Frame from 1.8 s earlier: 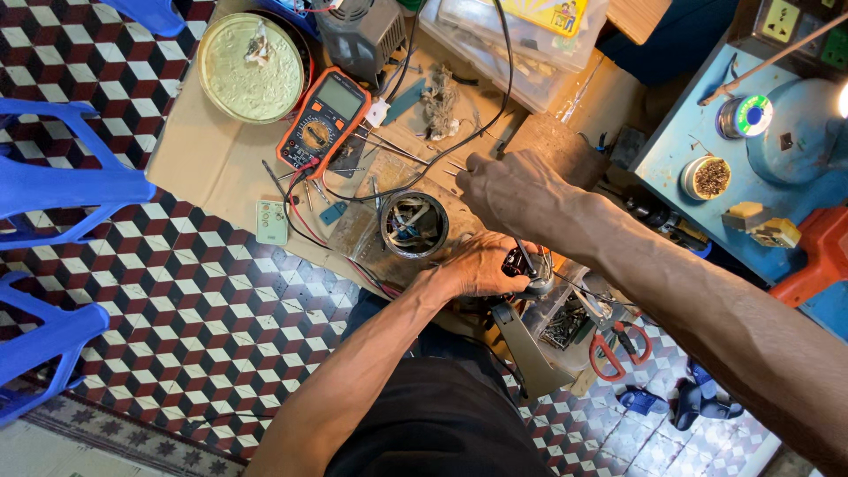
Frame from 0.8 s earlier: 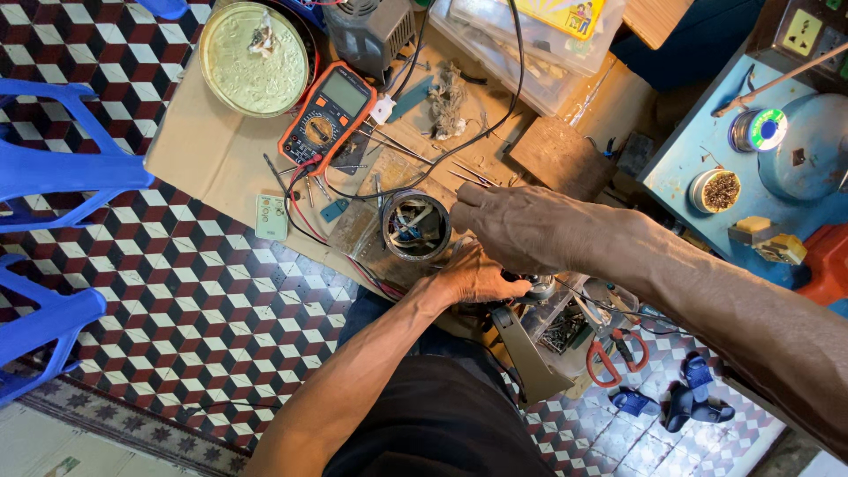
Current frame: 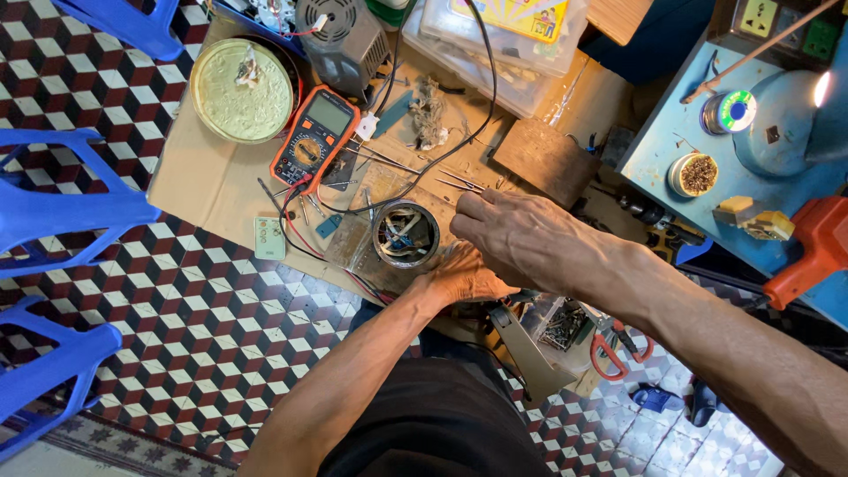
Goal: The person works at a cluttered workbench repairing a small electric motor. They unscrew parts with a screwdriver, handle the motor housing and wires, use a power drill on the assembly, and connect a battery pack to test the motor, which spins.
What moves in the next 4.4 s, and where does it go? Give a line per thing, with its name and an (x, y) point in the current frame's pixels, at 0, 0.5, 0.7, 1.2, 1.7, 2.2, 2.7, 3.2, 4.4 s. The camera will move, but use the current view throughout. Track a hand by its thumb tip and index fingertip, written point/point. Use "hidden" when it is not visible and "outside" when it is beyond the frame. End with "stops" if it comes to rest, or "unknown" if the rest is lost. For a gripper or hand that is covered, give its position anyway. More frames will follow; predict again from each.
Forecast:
purple-handled screwdriver: hidden (654, 322) (598, 333) (557, 326) stops
electric fan motor with grey bracket: (514, 297) (533, 289) (531, 294) (516, 304) (505, 300) (497, 294) (497, 288) (502, 279) (518, 277)
small black capacitor: (508, 272) (509, 271) (505, 273) (499, 268) (495, 264) (491, 260) (488, 256) (509, 241) (560, 237)
left hand: (523, 287)/(528, 266) (519, 280)/(519, 267) (516, 283)/(515, 272) (507, 281)/(506, 272) (505, 282)/(503, 269) (505, 273)/(501, 264) (497, 239)/(489, 239) (490, 231)/(488, 231) (512, 172)/(504, 176)
right hand: (481, 251)/(468, 231) (677, 350)/(683, 341) (611, 362)/(615, 356) (527, 316)/(546, 291) (515, 300)/(537, 271) (509, 296)/(526, 265) (507, 290)/(535, 267) (507, 266)/(533, 244) (567, 249)/(559, 228)

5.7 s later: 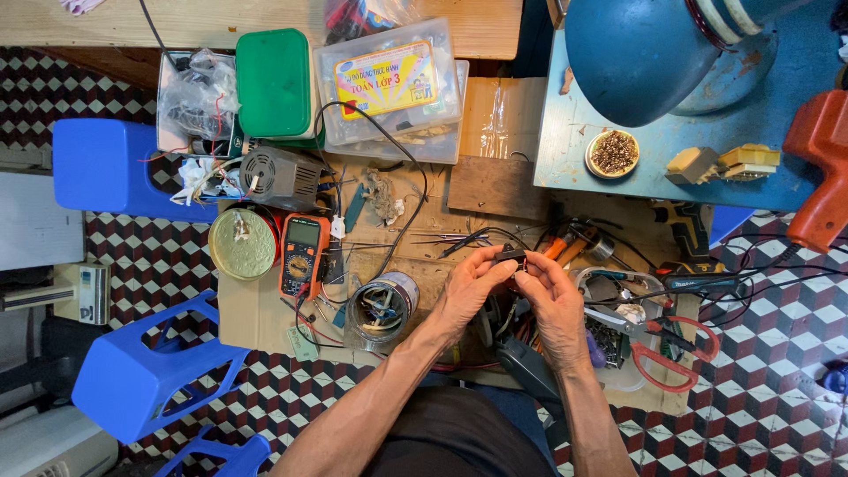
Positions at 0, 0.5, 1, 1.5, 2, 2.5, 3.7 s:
small black capacitor: (510, 256) (505, 258) (503, 258) (496, 256) (497, 288) (503, 314) (511, 335)
left hand: (506, 266)/(506, 253) (503, 267)/(500, 258) (501, 267)/(498, 258) (497, 267)/(490, 252) (503, 301)/(492, 279) (509, 328)/(493, 308) (513, 346)/(500, 324)
right hand: (523, 277)/(523, 256) (518, 278)/(516, 259) (519, 278)/(516, 261) (532, 286)/(541, 265) (586, 353)/(597, 338) (591, 400)/(602, 380) outside

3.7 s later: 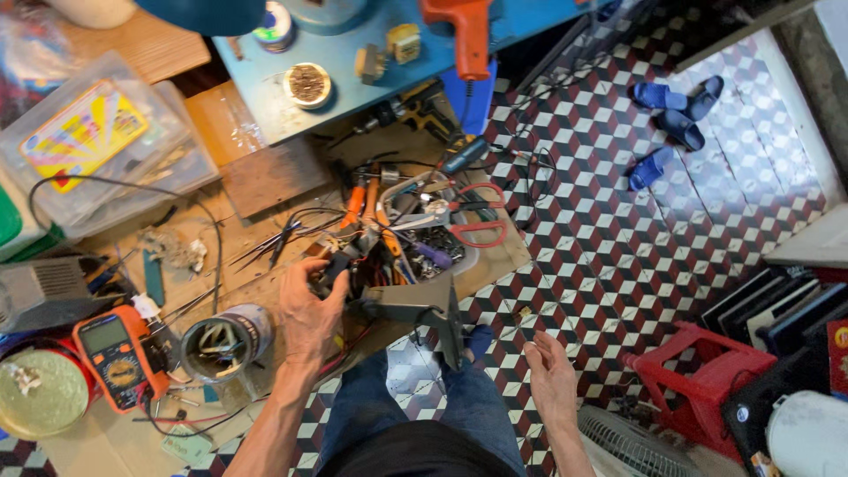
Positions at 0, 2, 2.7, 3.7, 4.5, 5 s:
small black capacitor: (334, 266) hidden (340, 211) (341, 221) stops
red corded power drill: hidden (520, 273) (610, 200) (422, 240) (417, 236) (414, 243)
right hand: (528, 344)/(538, 333) (526, 288)/(530, 278) (590, 234)/(571, 219) (436, 281)/(441, 268) (427, 279)/(439, 261) (423, 286)/(435, 273)

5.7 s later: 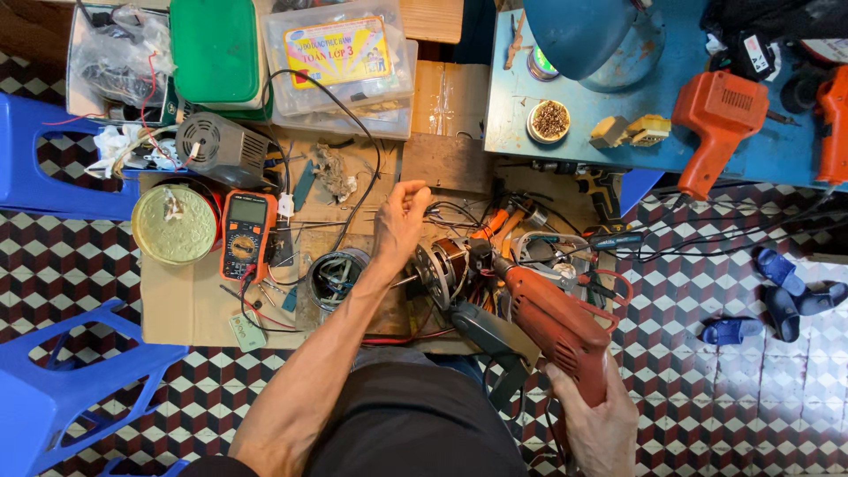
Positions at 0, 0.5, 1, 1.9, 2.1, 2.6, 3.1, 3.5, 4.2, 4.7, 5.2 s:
left hand: (430, 195)/(427, 189) (470, 247)/(475, 224) (504, 245)/(489, 238) (492, 225)/(486, 239) (488, 227)/(485, 239) (483, 231)/(485, 239) (476, 220)/(478, 227) (466, 219)/(472, 225) (472, 228)/(469, 226) (456, 227)/(466, 224) (460, 239)/(472, 237)
right hand: (551, 366)/(575, 333) (544, 371)/(570, 342) (543, 379)/(573, 339) (566, 371)/(558, 330) (560, 369)/(558, 331) (609, 364)/(569, 337) (550, 343)/(557, 323) (551, 343)/(554, 325) (554, 343)/(576, 319) (564, 354)/(585, 327) (566, 358)/(585, 332)

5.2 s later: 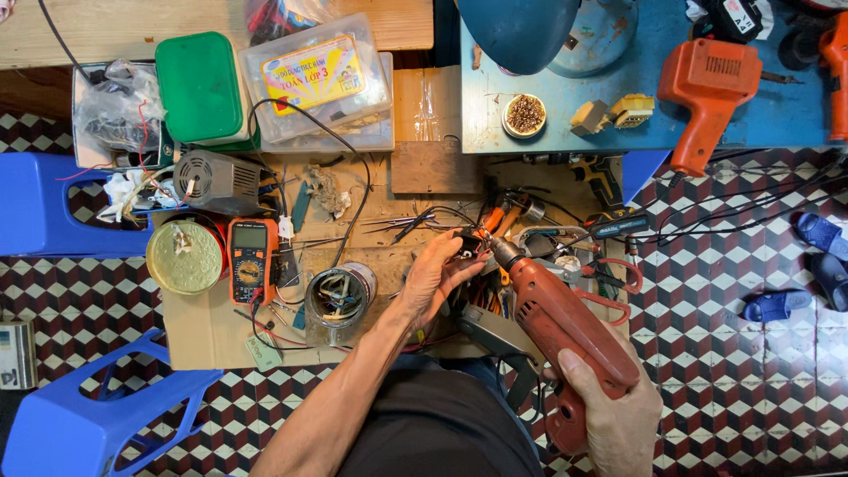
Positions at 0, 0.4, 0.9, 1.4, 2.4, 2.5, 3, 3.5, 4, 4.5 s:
small black capacitor: (469, 244) (455, 241) (456, 234) (451, 236) stops
red corded power drill: (567, 322) (546, 317) (541, 313) (526, 305) (521, 304) (523, 304) (520, 301) (518, 299) (515, 303) (511, 306)
right hand: (570, 353)/(592, 324) (546, 346)/(570, 316) (539, 343)/(565, 314) (520, 334)/(556, 305) (518, 332)/(549, 303) (519, 331)/(551, 303) (515, 327)/(546, 298) (513, 323)/(540, 295) (506, 330)/(537, 300) (502, 331)/(533, 299)

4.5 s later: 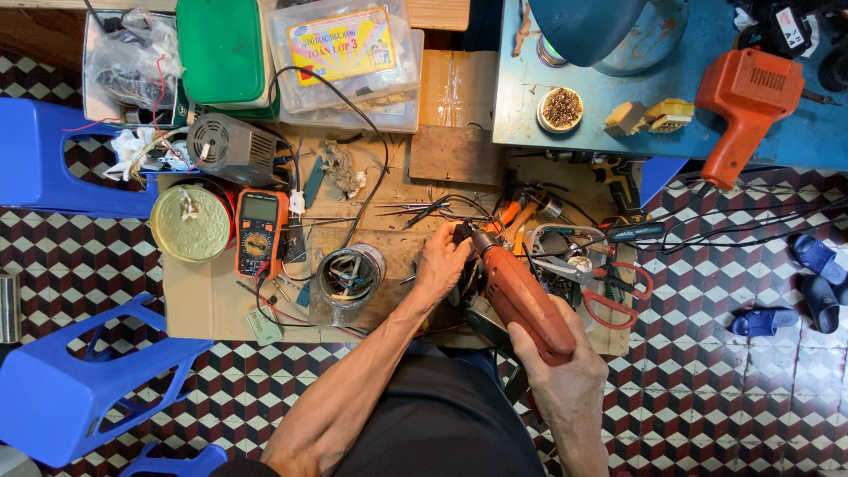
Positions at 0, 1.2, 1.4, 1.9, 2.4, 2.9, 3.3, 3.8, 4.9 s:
right hand: (516, 328)/(547, 298) (516, 326)/(546, 299) (517, 326)/(541, 302) (522, 327)/(544, 308) (522, 328)/(542, 308) (517, 332)/(532, 315) (538, 330)/(531, 318) (534, 326)/(548, 307) (527, 327)/(543, 309)

